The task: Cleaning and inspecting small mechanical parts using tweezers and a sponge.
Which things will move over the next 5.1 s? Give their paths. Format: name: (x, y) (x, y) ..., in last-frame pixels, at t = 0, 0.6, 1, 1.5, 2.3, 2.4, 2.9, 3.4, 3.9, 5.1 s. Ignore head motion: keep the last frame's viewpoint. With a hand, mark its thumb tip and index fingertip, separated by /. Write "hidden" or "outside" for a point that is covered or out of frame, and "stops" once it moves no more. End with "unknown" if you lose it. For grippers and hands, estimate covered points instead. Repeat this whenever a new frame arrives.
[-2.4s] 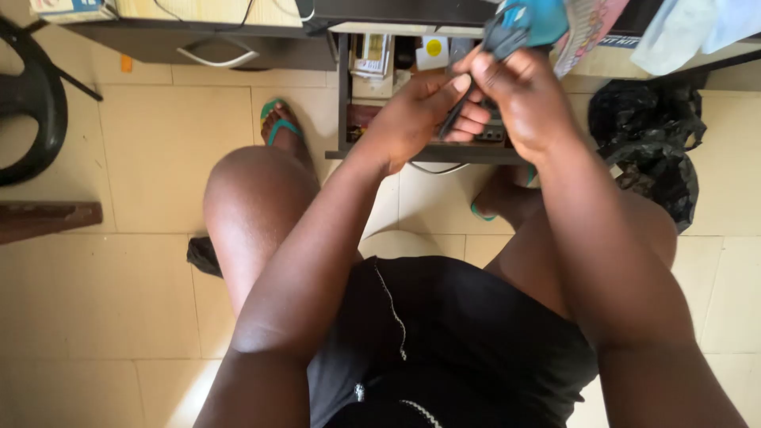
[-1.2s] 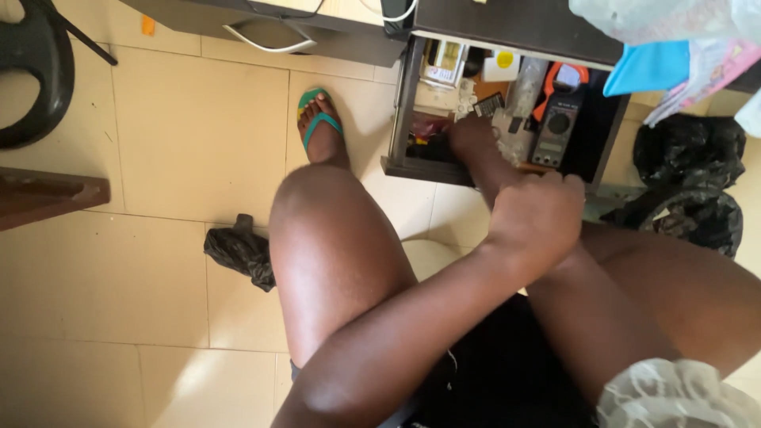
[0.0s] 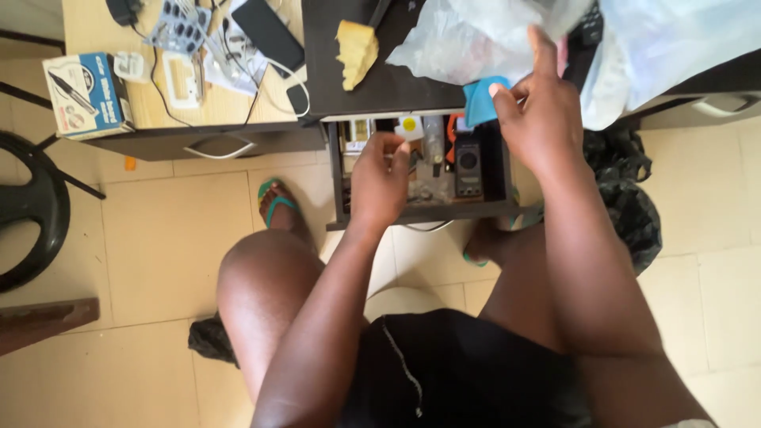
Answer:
yellow sponge piece: (356, 52) (356, 52) (356, 52) (356, 52) (356, 52) (356, 52) (356, 52) (356, 52) (401, 46) (411, 179)
white plastic part with a hole: hidden hidden hidden hidden (438, 147) (411, 145) (350, 128) (355, 121) (375, 113) (398, 127)
clear plastic bag: (482, 42) (474, 90) (479, 84) (476, 83) (495, 22) (495, 22) (527, 4) (502, 13) stops
left hand: (405, 147)/(400, 143) (427, 145)/(401, 132) (429, 129)/(417, 127) (415, 113)/(410, 116) (404, 121)/(432, 129) (379, 120)/(418, 127) (302, 107)/(347, 110) (309, 100)/(357, 103) (342, 89)/(365, 93) (377, 106)/(398, 113)
right hand: (484, 98)/(502, 66) (458, 167)/(457, 161) (466, 125)/(458, 120) (442, 64)/(440, 52) (457, 166)/(450, 157) (428, 160)/(419, 152) (467, 68)/(466, 66) (409, 39)/(423, 40) (420, 40)/(440, 20) (411, 176)/(404, 152)

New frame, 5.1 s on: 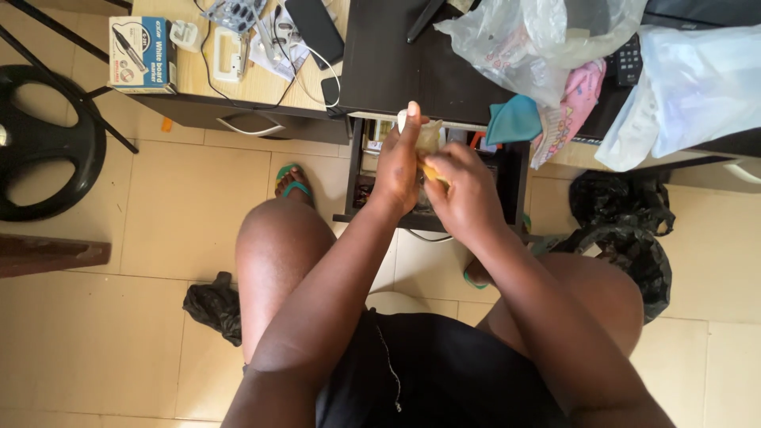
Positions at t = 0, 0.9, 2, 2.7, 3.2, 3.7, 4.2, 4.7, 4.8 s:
yellow sponge piece: (430, 172) (442, 200) (458, 145) (436, 140) (466, 152) (445, 177) (479, 141) (464, 143) (474, 132)
white plastic part with a hole: (426, 133) (414, 138) (427, 136) (425, 154) (427, 145) (427, 141) (439, 153) (443, 164) (445, 162)
left hand: (410, 109)/(428, 121) (401, 107)/(420, 116) (399, 108)/(435, 119) (415, 118)/(435, 128) (394, 110)/(435, 120) (397, 107)/(438, 120) (413, 112)/(442, 120) (431, 125)/(445, 131) (431, 126)/(448, 136)
right hand: (431, 178)/(428, 153) (443, 211)/(438, 200) (450, 153)/(459, 132) (442, 157)/(437, 123) (466, 157)/(461, 137) (437, 182)/(440, 167) (469, 148)/(477, 132) (450, 141)/(459, 129) (463, 129)/(474, 119)

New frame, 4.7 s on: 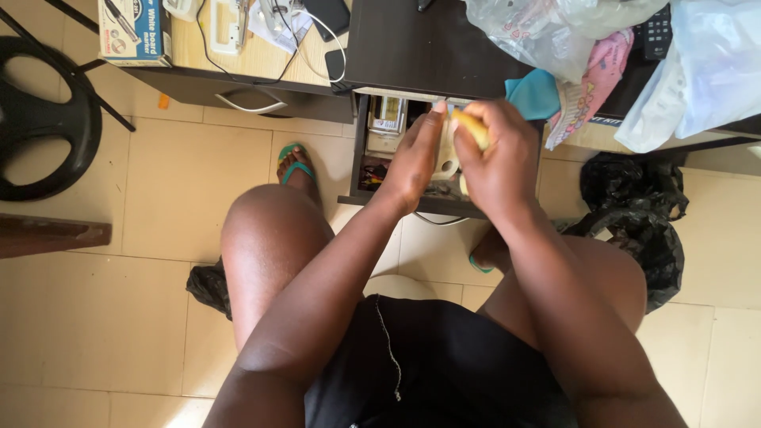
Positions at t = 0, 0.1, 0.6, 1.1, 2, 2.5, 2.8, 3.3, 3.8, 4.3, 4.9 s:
yellow sponge piece: (471, 131) (483, 119) (481, 130) (459, 138) (470, 144) (437, 154) (440, 177) (466, 120) (449, 158) (475, 163) (471, 179)
white plastic part with a hole: (447, 149) (450, 147) (443, 144) (440, 151) (433, 137) (425, 134) (418, 138) (440, 139) (441, 121) (419, 123) (452, 113)
left hand: (435, 107)/(451, 113) (436, 108)/(454, 119) (430, 102)/(451, 116) (432, 108)/(447, 116) (419, 93)/(439, 111) (405, 93)/(417, 112) (381, 92)/(411, 110) (405, 93)/(448, 111) (418, 96)/(439, 109) (392, 83)/(432, 103) (396, 89)/(450, 94)
right hand: (456, 125)/(466, 113) (470, 112)/(483, 101) (470, 115)/(483, 108) (447, 136)/(454, 124) (453, 141)/(463, 125) (429, 155)/(427, 139) (430, 181)/(432, 170) (457, 128)/(467, 106) (442, 162)/(443, 144) (463, 158)/(470, 146) (462, 140)/(465, 133)

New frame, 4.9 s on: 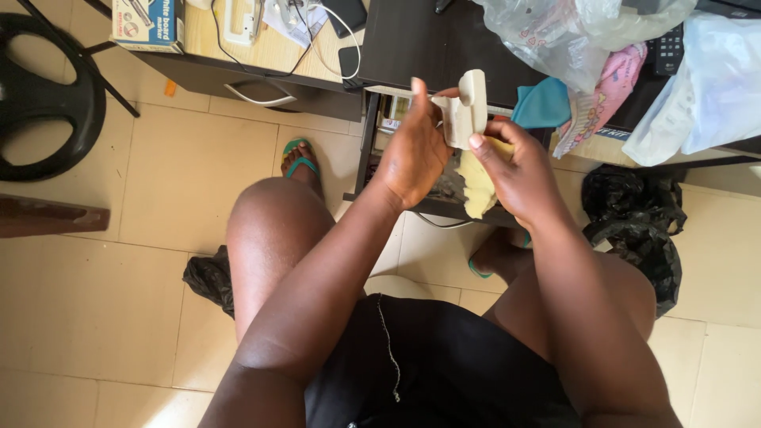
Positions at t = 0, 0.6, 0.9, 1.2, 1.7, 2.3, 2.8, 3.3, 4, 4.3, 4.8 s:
yellow sponge piece: (480, 178) (468, 172) (498, 143) (466, 163) (516, 133) (481, 132) (474, 137) (498, 134) (472, 131) (516, 99) (490, 123)
white plastic part with a hole: (465, 111) (435, 117) (425, 120) (444, 121) (466, 122) (459, 135) (456, 134) (433, 104) (450, 137) (450, 123) (455, 125)
left hand: (411, 84)/(463, 92) (401, 86)/(443, 93) (408, 89)/(444, 105) (414, 88)/(452, 101) (475, 144)/(456, 108) (459, 143)/(456, 91) (452, 146)/(456, 92) (445, 125)/(426, 102) (441, 158)/(447, 113) (430, 150)/(436, 106) (434, 152)/(448, 106)
right hand: (474, 139)/(477, 131) (464, 153)/(473, 144) (500, 122)/(514, 122) (452, 158)/(462, 146) (520, 129)/(538, 111) (476, 138)/(479, 117) (478, 156)/(472, 129) (514, 129)/(518, 112) (469, 137)/(476, 125) (528, 101)/(539, 92) (499, 114)/(507, 99)

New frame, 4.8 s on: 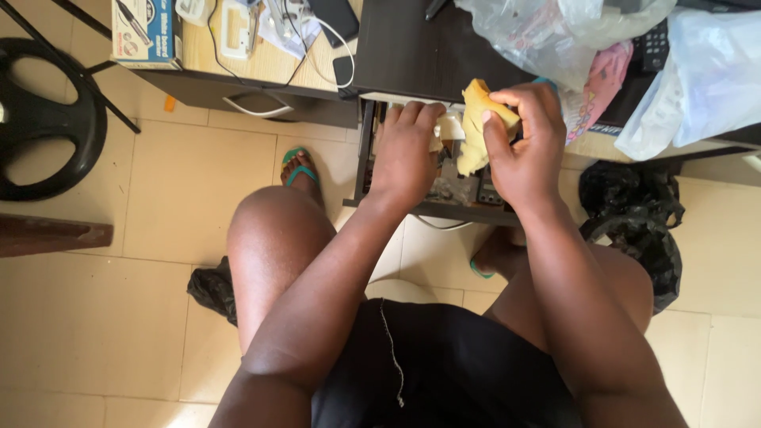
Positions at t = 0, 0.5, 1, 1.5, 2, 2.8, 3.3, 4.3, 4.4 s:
yellow sponge piece: (480, 124) (508, 99) (483, 118) (480, 133) (512, 113) (471, 127) (481, 193) (669, 243) (650, 257)
white plastic part with a hole: (447, 127) (440, 127) (454, 136) (457, 146) (466, 115) (439, 125) (460, 141) (691, 224) (670, 248)
left hand: (428, 154)/(439, 108) (456, 148)/(437, 112) (442, 158)/(449, 98) (444, 152)/(457, 105) (446, 144)/(422, 100) (436, 112)/(442, 121) (448, 116)/(459, 127) (456, 170)/(453, 176) (458, 169)/(454, 177)
right hand: (489, 114)/(496, 100) (522, 103)/(529, 82) (468, 129)/(488, 117) (465, 143)/(479, 127) (494, 115)/(514, 108) (476, 126)/(487, 115) (459, 147)/(454, 137) (703, 233)/(682, 224) (682, 249)/(664, 238)

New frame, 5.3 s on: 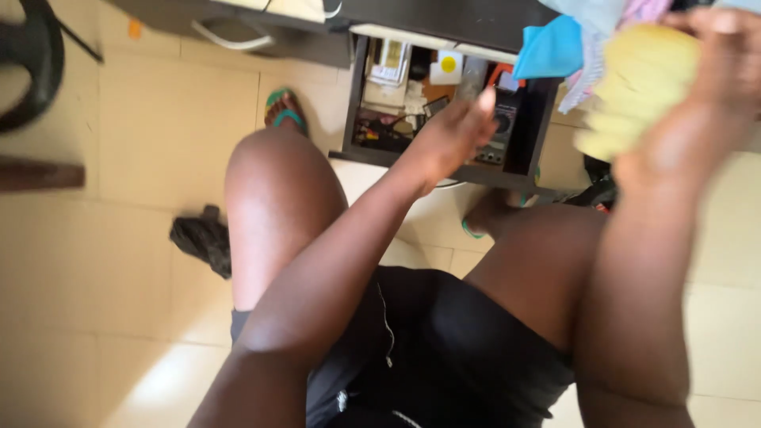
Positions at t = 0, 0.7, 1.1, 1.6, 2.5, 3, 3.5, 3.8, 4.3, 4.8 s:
yellow sponge piece: (639, 89) (450, 68) (442, 49) outside (414, 3) stops
left hand: (490, 93)/(490, 108) (487, 83)/(452, 78) (479, 81)/(444, 68) (477, 77)/(433, 46) (455, 107)/(441, 84) (468, 120)/(456, 83) (505, 142)/(488, 118) (474, 139)/(457, 123) (437, 136)/(423, 124) (423, 26)/(394, 16)
right hand: (710, 35)/(692, 45) (457, 121)/(463, 72) (444, 107)/(450, 59) (506, 15)/outside (440, 128)/(432, 122) (446, 109)/(433, 103) (396, 130)/(408, 111) (398, 136)/(407, 115) (409, 135)/(418, 117) (453, 95)/(456, 84)

